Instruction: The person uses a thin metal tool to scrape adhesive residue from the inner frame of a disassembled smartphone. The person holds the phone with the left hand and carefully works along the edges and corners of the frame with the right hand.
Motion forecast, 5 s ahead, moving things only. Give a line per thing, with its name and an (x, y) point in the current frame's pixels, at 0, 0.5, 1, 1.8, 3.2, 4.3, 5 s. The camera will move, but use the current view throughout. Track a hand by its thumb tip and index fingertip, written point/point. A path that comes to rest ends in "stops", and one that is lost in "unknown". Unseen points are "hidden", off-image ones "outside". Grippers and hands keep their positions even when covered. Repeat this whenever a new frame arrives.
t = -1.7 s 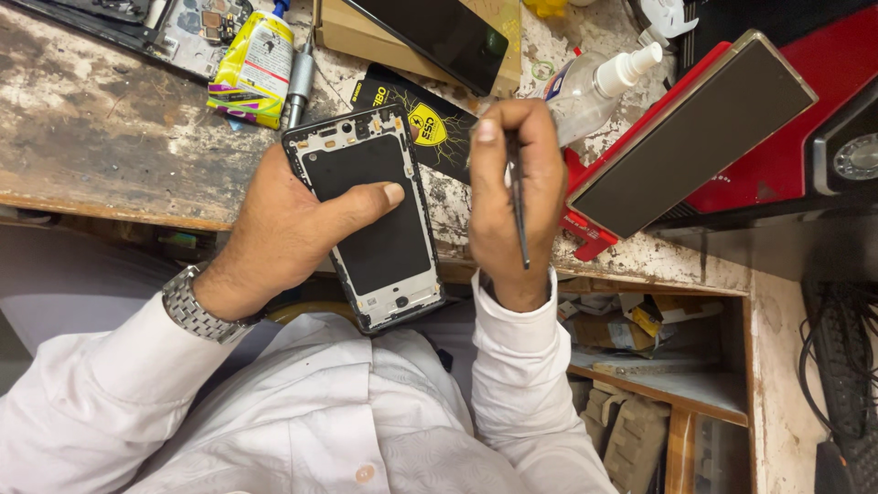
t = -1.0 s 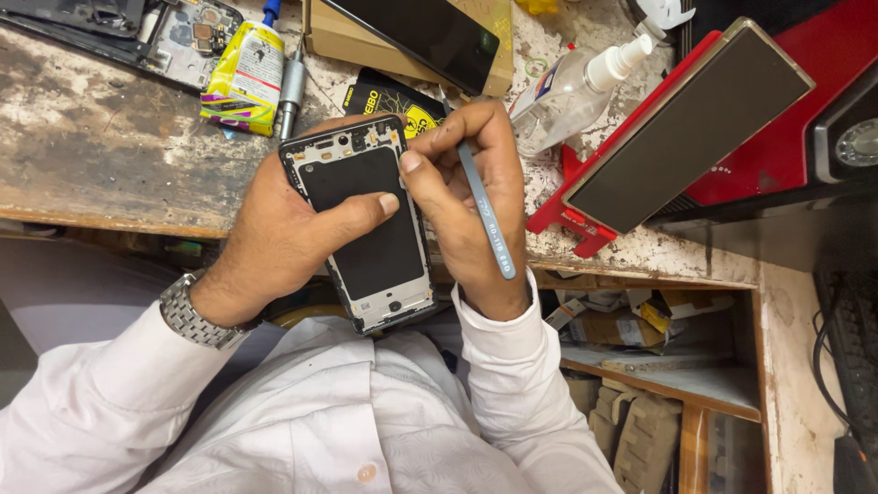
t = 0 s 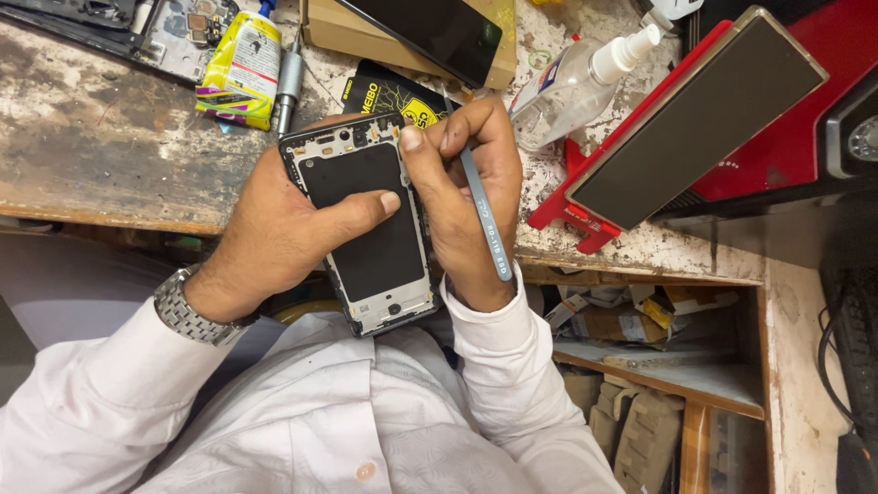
black metal tweezers: (475, 185) (477, 186) (506, 233) (447, 226) (445, 174) (497, 191) (457, 147)
left hand: (387, 207)/(391, 152) (389, 209)/(388, 145) (380, 206)/(380, 120) (375, 205)/(378, 120) (385, 210)/(388, 136) (384, 206)/(383, 125) (389, 210)/(394, 160)
right hand: (410, 137)/(447, 152) (415, 131)/(448, 151) (488, 158)/(461, 121) (413, 175)/(422, 165) (399, 118)/(410, 116) (467, 145)/(468, 152) (405, 121)/(421, 123)

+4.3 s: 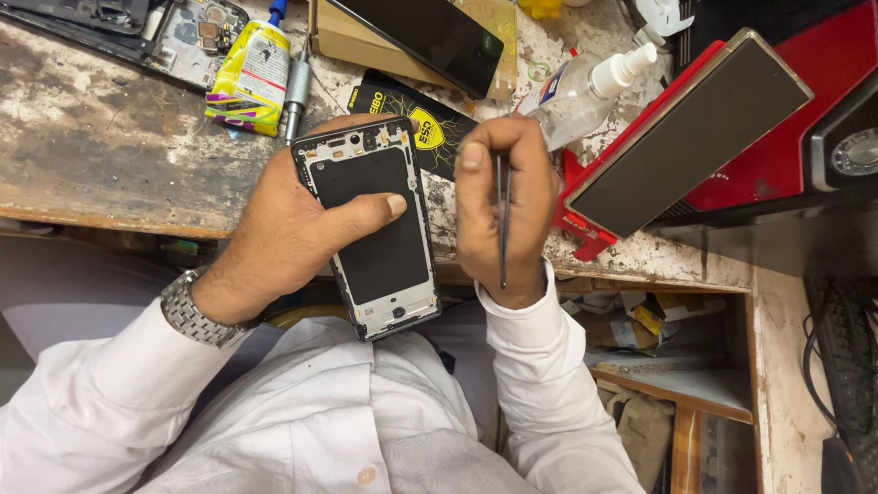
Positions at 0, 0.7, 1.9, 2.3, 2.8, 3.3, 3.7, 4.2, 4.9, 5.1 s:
black metal tweezers: (503, 196) (468, 153) (479, 187) (475, 188) (470, 191) (474, 193) (477, 197) (445, 210) (506, 195) (497, 189)
left hand: (394, 209)/(393, 132) (399, 214)/(403, 165) (403, 218)/(407, 134) (404, 217)/(406, 138) (404, 214)/(405, 132) (405, 214)/(406, 131) (401, 218)/(407, 134) (398, 221)/(406, 142) (391, 206)/(390, 132) (392, 199)/(390, 146)
right hand: (475, 152)/(476, 159) (418, 127)/(434, 129) (415, 164)/(449, 156) (413, 162)/(449, 160) (422, 160)/(448, 169) (415, 160)/(450, 169) (422, 164)/(451, 160) (412, 167)/(421, 182) (487, 157)/(499, 171) (478, 160)/(492, 165)

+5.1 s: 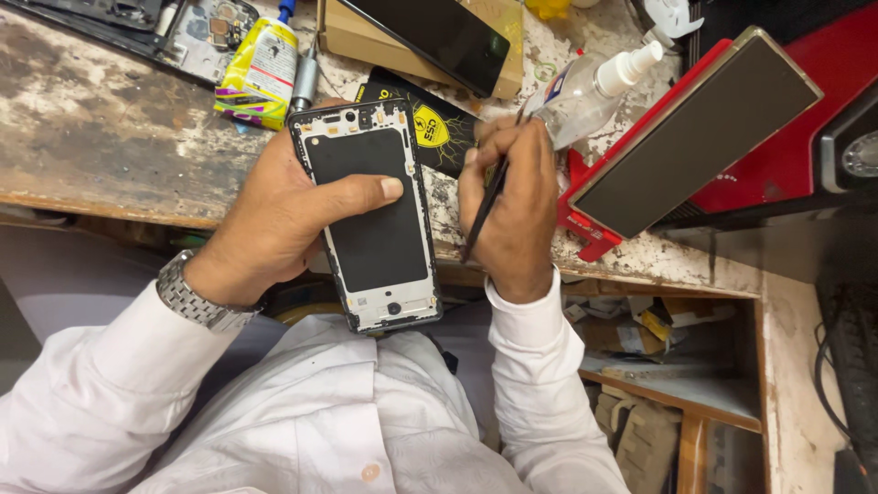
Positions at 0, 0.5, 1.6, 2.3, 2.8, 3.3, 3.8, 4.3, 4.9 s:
black metal tweezers: (497, 181) (499, 258) (461, 257) (463, 261) (447, 264) (450, 258) (489, 234) (436, 210) (420, 247)
left hand: (389, 188)/(389, 136) (369, 166)/(369, 125) (375, 179)/(373, 153) (376, 184)/(376, 163) (376, 182)/(379, 157) (378, 181)/(378, 156) (383, 186)/(384, 159) (384, 186)/(388, 163) (388, 194)/(389, 172)
right hand: (478, 153)/(492, 156) (472, 240)/(493, 211) (427, 221)/(434, 207) (430, 219)/(435, 207) (416, 214)/(423, 199) (416, 207)/(421, 193) (451, 192)/(446, 172) (416, 170)/(421, 161) (410, 181)/(412, 156)

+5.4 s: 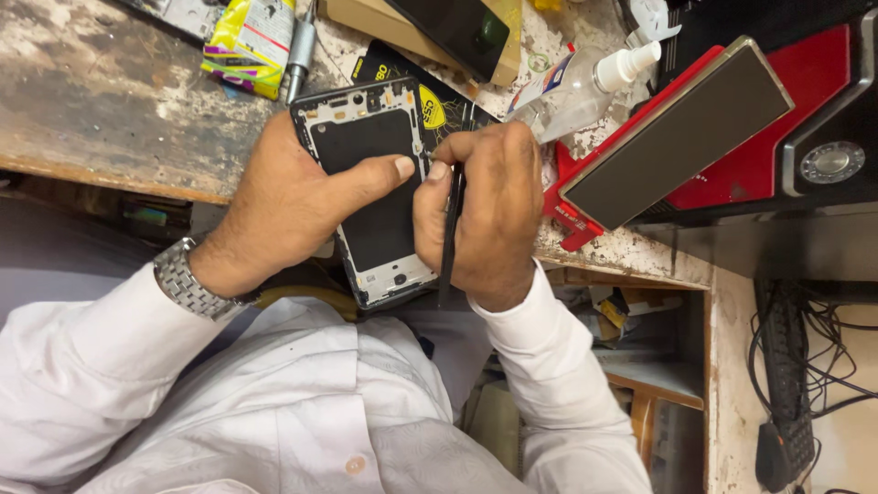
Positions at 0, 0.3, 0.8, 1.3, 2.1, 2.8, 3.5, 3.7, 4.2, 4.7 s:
disassembled smartphone frame: (372, 193) (369, 192) (361, 191) (361, 180) (362, 177) (353, 159) stops
black metal tweezers: (451, 217) (471, 224) (543, 240) (501, 274) (497, 262) (523, 264) (515, 293) (508, 294) (499, 279) (500, 269)
left hand: (400, 170)/(404, 147) (399, 168)/(401, 144) (383, 157)/(391, 125) (376, 144)/(379, 111) (386, 152)/(383, 118) (353, 103)/(352, 79) (362, 113)/(361, 81) (360, 112)/(362, 83) (354, 107)/(353, 76) (359, 116)/(359, 82)
right hand: (439, 166)/(448, 152) (455, 185)/(463, 175) (529, 157)/(524, 191) (470, 239)/(485, 219) (476, 204)/(476, 211) (492, 231)/(514, 223) (476, 256)/(495, 255) (466, 253)/(489, 257) (457, 236)/(483, 248) (466, 232)/(486, 239)

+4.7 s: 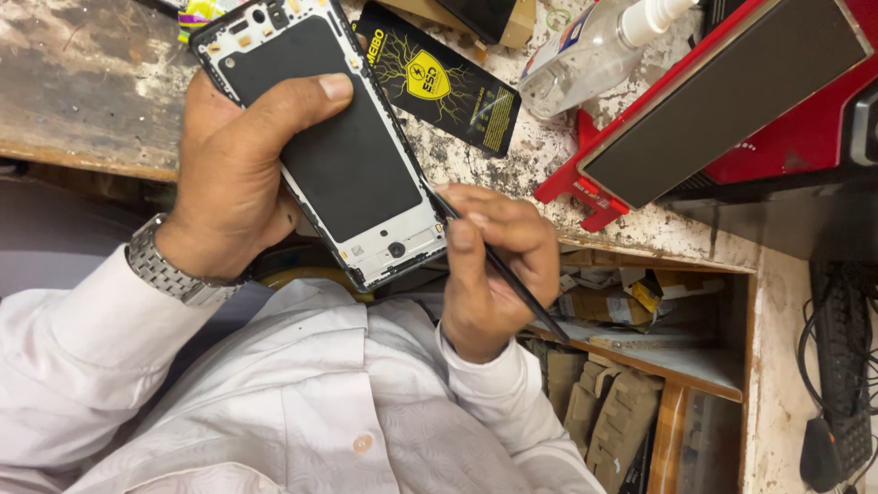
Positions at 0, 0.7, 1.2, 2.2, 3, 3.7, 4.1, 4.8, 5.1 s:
disassembled smartphone frame: (324, 133) (326, 132) (333, 138) (330, 138) (334, 150) (316, 173) (318, 177) (315, 183) (319, 184)
black metal tweezers: (495, 263) (484, 260) (476, 240) (478, 264) (473, 237) (468, 260) (466, 236) (464, 255) (469, 242)
left hand: (329, 90)/(328, 49) (337, 93)/(333, 56) (346, 97)/(347, 64) (340, 98)/(341, 65) (347, 115)/(348, 79) (334, 133)/(329, 78) (337, 137)/(339, 96) (336, 136)/(334, 94) (341, 139)/(342, 103)
right hand: (457, 222)/(481, 229) (450, 215)/(480, 225) (439, 200)/(464, 214) (448, 212)/(474, 226) (430, 199)/(457, 207) (415, 198)/(444, 210) (413, 178)/(440, 193) (412, 189)/(438, 207) (412, 173)/(436, 192)

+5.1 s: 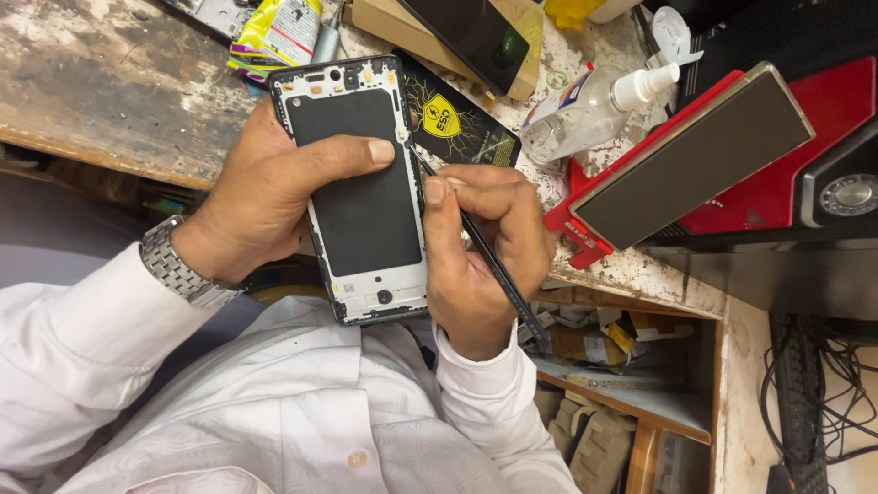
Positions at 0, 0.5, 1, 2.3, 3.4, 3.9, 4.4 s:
black metal tweezers: (480, 246) (465, 257) (454, 260) (443, 246) (454, 244) (488, 250) (503, 227)
right hand: (435, 185)/(455, 202) (419, 198)/(444, 211) (414, 196)/(440, 211) (407, 189)/(437, 194) (421, 187)/(445, 194) (447, 199)/(471, 207) (479, 167)/(471, 140)

